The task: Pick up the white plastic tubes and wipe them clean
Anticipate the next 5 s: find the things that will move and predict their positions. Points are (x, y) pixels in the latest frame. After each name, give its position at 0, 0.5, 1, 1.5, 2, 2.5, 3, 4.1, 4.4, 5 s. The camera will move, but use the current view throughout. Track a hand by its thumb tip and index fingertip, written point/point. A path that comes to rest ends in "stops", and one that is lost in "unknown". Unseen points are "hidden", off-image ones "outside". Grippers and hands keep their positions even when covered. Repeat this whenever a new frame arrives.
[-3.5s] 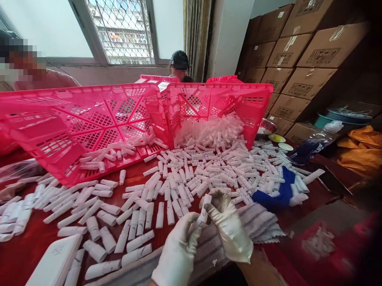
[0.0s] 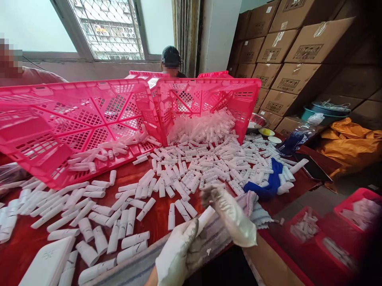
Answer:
white plastic tube: (204, 219) (204, 237) hidden hidden hidden hidden hidden hidden hidden hidden
white plastic tube: (171, 217) (171, 217) (170, 212) (183, 218) (197, 217) (196, 217) (199, 214) (201, 221) (203, 222) (203, 227)
left hand: (199, 219)/(200, 236) (202, 228)/(209, 256) (171, 219)/(165, 209) (188, 221)/(187, 214) (198, 226)/(197, 217) (199, 226)/(196, 218) (201, 227)/(199, 220) (201, 226)/(202, 237) (202, 228)/(204, 237) (201, 229)/(205, 238)
right hand: (212, 193)/(204, 198) (213, 227)/(210, 236) (254, 212)/(254, 210) (206, 192)/(207, 186) (204, 200)/(206, 204) (200, 197)/(204, 209) (204, 193)/(208, 202) (202, 197)/(209, 209) (203, 198)/(208, 210) (207, 197)/(209, 206)

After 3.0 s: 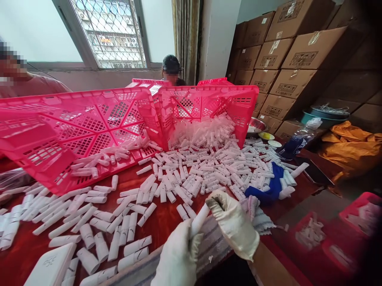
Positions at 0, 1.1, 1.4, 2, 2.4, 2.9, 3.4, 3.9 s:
white plastic tube: (199, 220) (202, 227) (204, 228) (203, 233) (202, 229) (236, 243) hidden hidden
white plastic tube: (183, 213) (183, 213) (183, 213) (183, 213) (183, 213) (183, 213) (179, 216) (191, 224)
left hand: (202, 233)/(200, 226) (202, 232)/(203, 244) (202, 234)/(206, 244) (202, 235)/(206, 245) (206, 233)/(204, 246) (197, 247)/(200, 233) (180, 217)/(182, 216) (194, 226)/(194, 221)
right hand: (205, 198)/(208, 207) (202, 202)/(209, 215) (203, 203)/(209, 216) (207, 202)/(209, 211) (206, 209)/(210, 220) (236, 230)/(236, 226) (218, 193)/(215, 193) (206, 199)/(208, 206)

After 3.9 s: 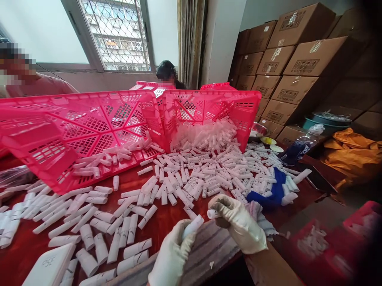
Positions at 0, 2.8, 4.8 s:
white plastic tube: (190, 214) (201, 220) hidden
left hand: (196, 230)/(196, 225) (195, 221)/(196, 239) (198, 218)/(193, 217)
right hand: (208, 203)/(210, 210) (206, 211)/(207, 211) (207, 199)/(212, 192)

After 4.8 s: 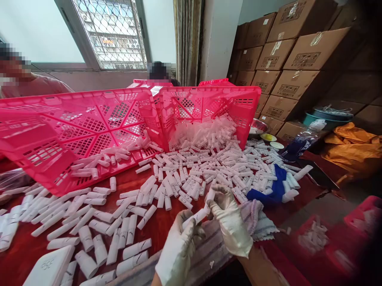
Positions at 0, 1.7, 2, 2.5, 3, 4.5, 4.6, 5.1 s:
white plastic tube: hidden hidden (166, 194) (190, 219) (194, 226) hidden hidden hidden
white plastic tube: hidden hidden hidden hidden hidden (164, 199) (165, 201) (189, 220)
small white tube insert: hidden hidden (208, 192) (200, 205) (202, 211) hidden hidden hidden
left hand: (198, 218)/(192, 217) (173, 206)/(170, 205) (174, 198)/(170, 193) (193, 222)/(194, 215) (198, 228)/(198, 229) (163, 203)/(163, 197) (165, 205)/(165, 198) (193, 224)/(190, 218)
right hand: (207, 199)/(212, 191) (212, 206)/(204, 199) (210, 204)/(205, 196) (201, 193)/(206, 195) (201, 208)/(202, 208) (211, 192)/(209, 190) (214, 187)/(213, 187) (206, 191)/(207, 185)

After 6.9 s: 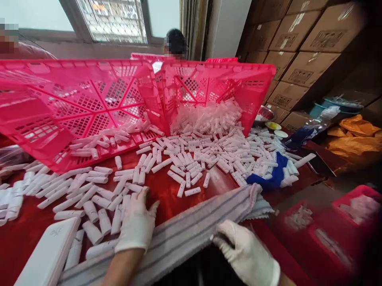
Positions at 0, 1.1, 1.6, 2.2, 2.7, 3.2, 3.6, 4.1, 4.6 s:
white plastic tube: hidden hidden hidden (168, 194) (190, 199) (195, 204) (198, 202) (201, 202) (206, 207)
right hand: (215, 246)/(214, 250) outside (232, 180)/(228, 178) (208, 182)/(207, 182) (207, 185)/(211, 181) (206, 184)/(209, 190) (211, 183)/(205, 182) (208, 191)/(209, 196) (214, 193)/(216, 200)

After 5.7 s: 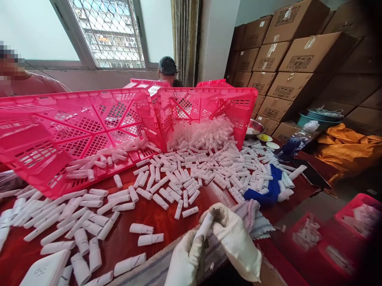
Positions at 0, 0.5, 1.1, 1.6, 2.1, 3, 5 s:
white plastic tube: (204, 227) (230, 244) hidden hidden hidden hidden hidden
white plastic tube: (141, 229) (141, 229) (146, 224) (183, 222) (187, 228) (189, 222) hidden
white plastic tube: (150, 239) (150, 239) (150, 239) (150, 239) (150, 239) (150, 239) (166, 222)
small white tube insert: (190, 212) (190, 212) (188, 213) (192, 213) (205, 202) hidden hidden
right hand: (208, 224)/(206, 217) (232, 232)/(230, 236) (195, 212)/(190, 212) (192, 213)/(192, 208) (204, 209)/(204, 200) unknown

